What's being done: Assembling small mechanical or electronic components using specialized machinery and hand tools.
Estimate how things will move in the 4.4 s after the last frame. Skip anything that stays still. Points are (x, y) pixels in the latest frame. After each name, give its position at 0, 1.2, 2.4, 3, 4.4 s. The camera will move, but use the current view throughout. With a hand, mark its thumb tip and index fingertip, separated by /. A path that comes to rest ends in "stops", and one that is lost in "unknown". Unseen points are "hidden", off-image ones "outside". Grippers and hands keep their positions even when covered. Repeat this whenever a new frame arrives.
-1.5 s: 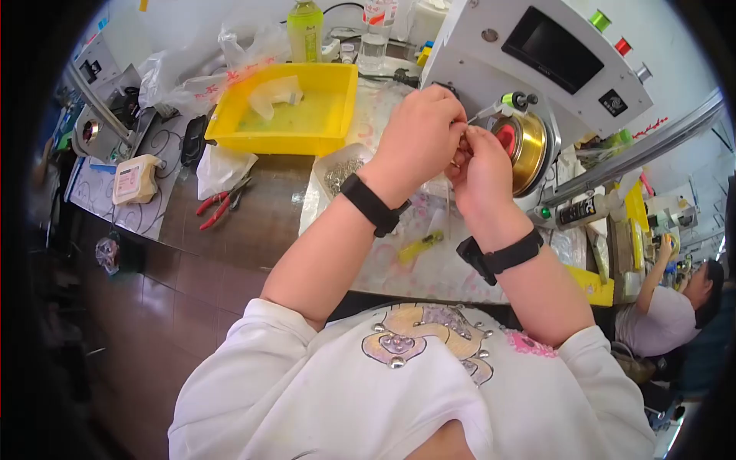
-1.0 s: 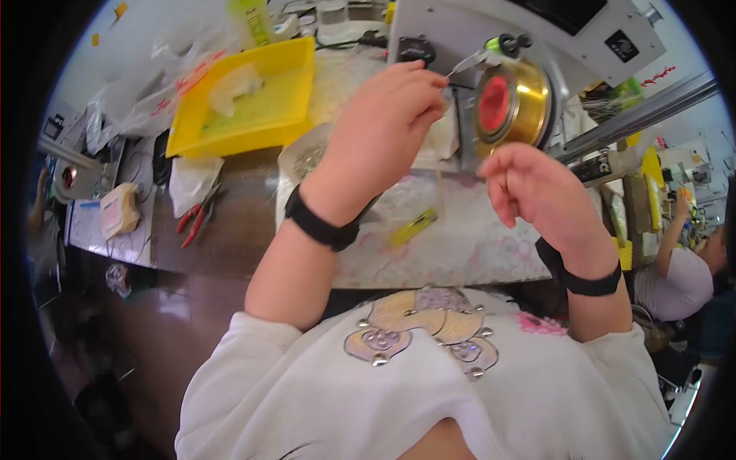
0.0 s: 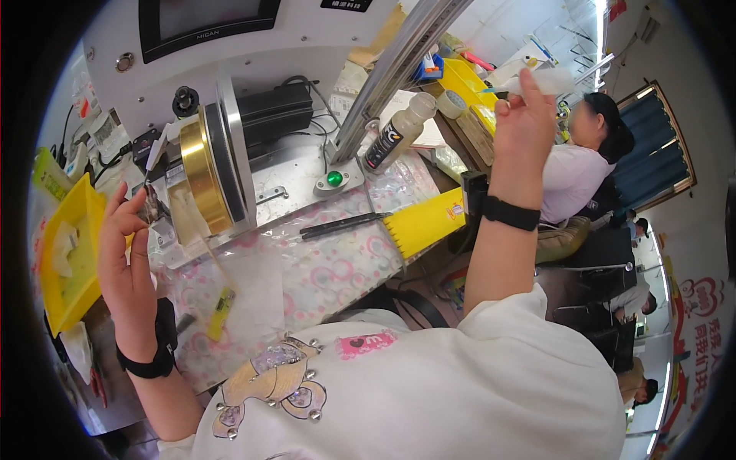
white glue bottle with blue nozzle: (543, 82) (220, 147) (211, 138) (210, 177) (514, 70)
small metal hook tied to clear line: hidden (153, 200) (159, 216) (161, 215) hidden
left hand: (136, 228)/(140, 228) (154, 225)/(149, 223) (155, 221)/(151, 218) (156, 225)/(152, 222) (142, 223)/(141, 221)
right hand: (524, 72)/(533, 77) (198, 157)/(222, 100) (217, 151)/(204, 108) (202, 206)/(209, 125) (447, 71)/(460, 75)

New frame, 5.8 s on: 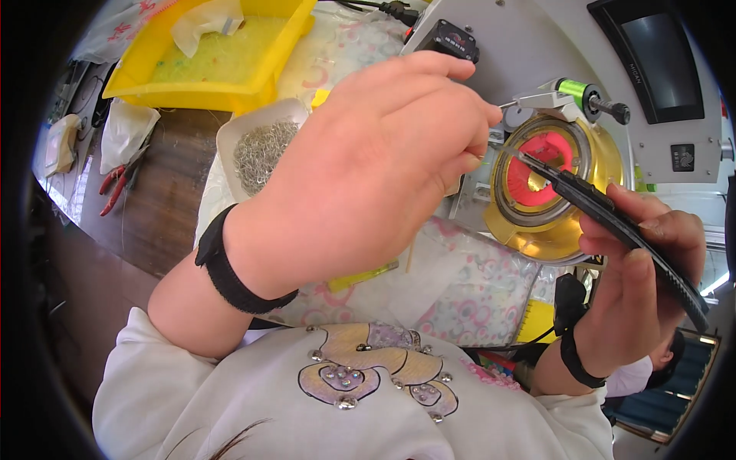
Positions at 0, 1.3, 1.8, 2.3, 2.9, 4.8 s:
black thread snips: (615, 221) (592, 222) (605, 228) (590, 225) (592, 226) (488, 292)
small metal hook tied to clear line: (490, 145) (486, 157) (494, 160) (489, 159) (487, 158) hidden
left hand: (449, 153)/(462, 151) (450, 146)/(462, 143) (452, 146)/(465, 146) (454, 146)/(465, 145) (454, 147)/(466, 146) (512, 154)/(517, 154)
right hand: (638, 268)/(645, 216) (621, 292)/(641, 225) (659, 310)/(660, 247) (652, 315)/(650, 253) (638, 239)/(633, 218) (533, 179)/(521, 161)

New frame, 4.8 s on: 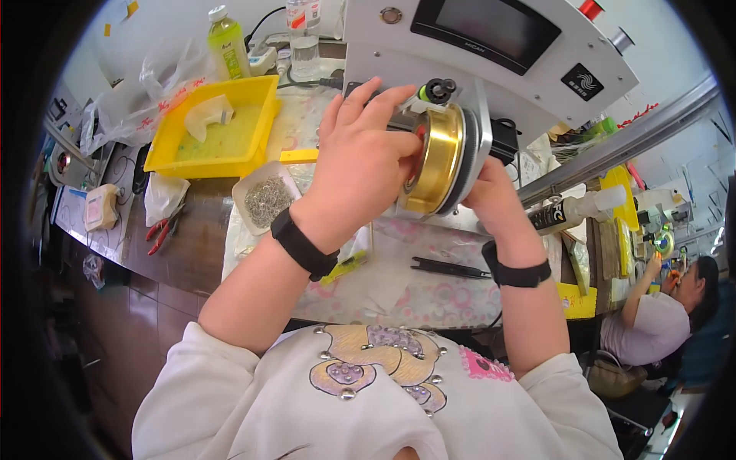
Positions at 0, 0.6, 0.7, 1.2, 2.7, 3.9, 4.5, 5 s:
yellow foam board with red writing: (575, 301) (575, 301) (575, 301) (575, 301) (575, 301) (534, 289) (540, 298) (547, 302)
small metal hook tied to clear line: hidden (538, 225) (539, 235) (520, 329) (516, 371) (538, 313) (552, 324) (574, 333)
left hand: (408, 154)/(412, 153) (341, 140)/(339, 129) (357, 152)/(356, 140) (501, 335)/(504, 333) (485, 361)/(501, 365) (479, 325)/(510, 301) (509, 340)/(528, 302) (533, 350)/(536, 299)
right hand: (447, 167)/(437, 158) (535, 227)/(538, 230) (538, 239)/(542, 241) (520, 328)/(534, 332) (533, 370)/(543, 369) (538, 317)/(539, 318) (551, 326)/(551, 328) (572, 336)/(573, 338)

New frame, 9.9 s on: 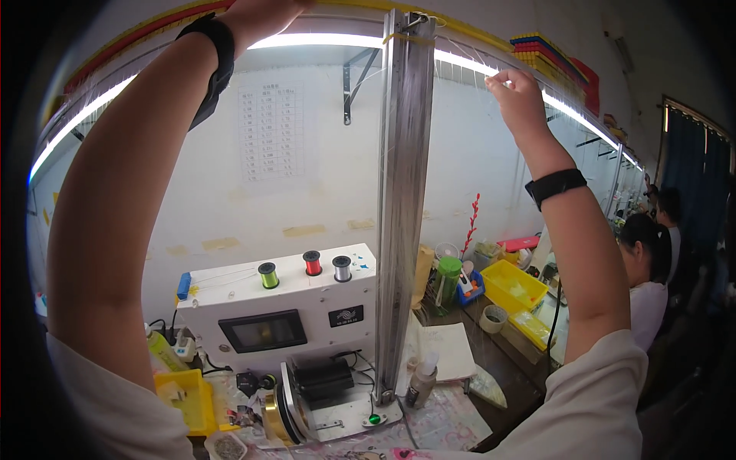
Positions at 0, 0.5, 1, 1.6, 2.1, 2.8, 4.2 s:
yellow foam board with red writing: (420, 14) hidden hidden (398, 11) stops
bunch of clear fishing lines: (471, 69) hidden hidden (459, 79) (439, 80) (362, 62) (432, 246)
left hand: outside outside outside (345, 34)/(309, 63) (422, 84)/(410, 99) (365, 67)/(363, 70) (342, 54)/(350, 60)
right hand: (488, 81)/(494, 82) (660, 281)/(663, 283) (683, 358)/(693, 335) (515, 99)/(526, 113) (391, 105)/(376, 110) (437, 158)/(415, 165) (441, 250)/(442, 261)

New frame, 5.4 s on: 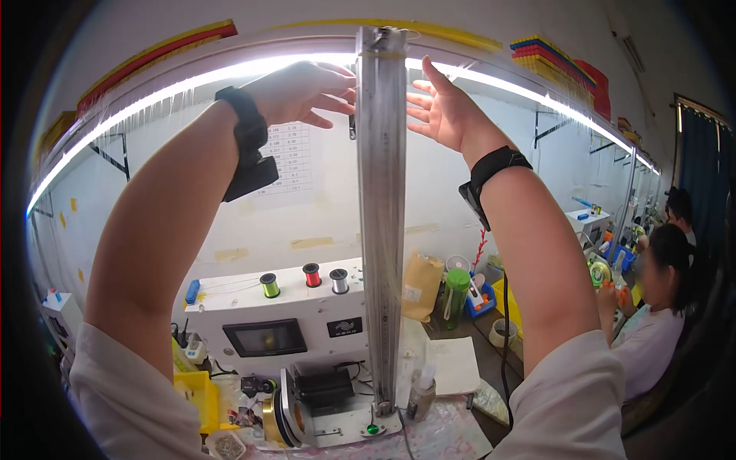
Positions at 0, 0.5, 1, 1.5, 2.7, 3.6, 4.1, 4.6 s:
bunch of clear fishing lines: (414, 69) (363, 87) (413, 86) (430, 106) (345, 70) (345, 90) (300, 148) (385, 318)
left hand: (352, 80)/(354, 84) (348, 115)/(349, 124) (349, 101)/(343, 114) (416, 69)/(408, 77) (309, 90)/(318, 96) (301, 78)/(312, 87) (288, 77)/(304, 88) (291, 86)/(290, 92)
right hand: (427, 59)/(418, 90) (360, 60)/(354, 71) (413, 97)/(410, 104) (422, 138)/(425, 147) (437, 111)/(432, 107) (278, 189)/(310, 152) (267, 198)/(271, 214) outside

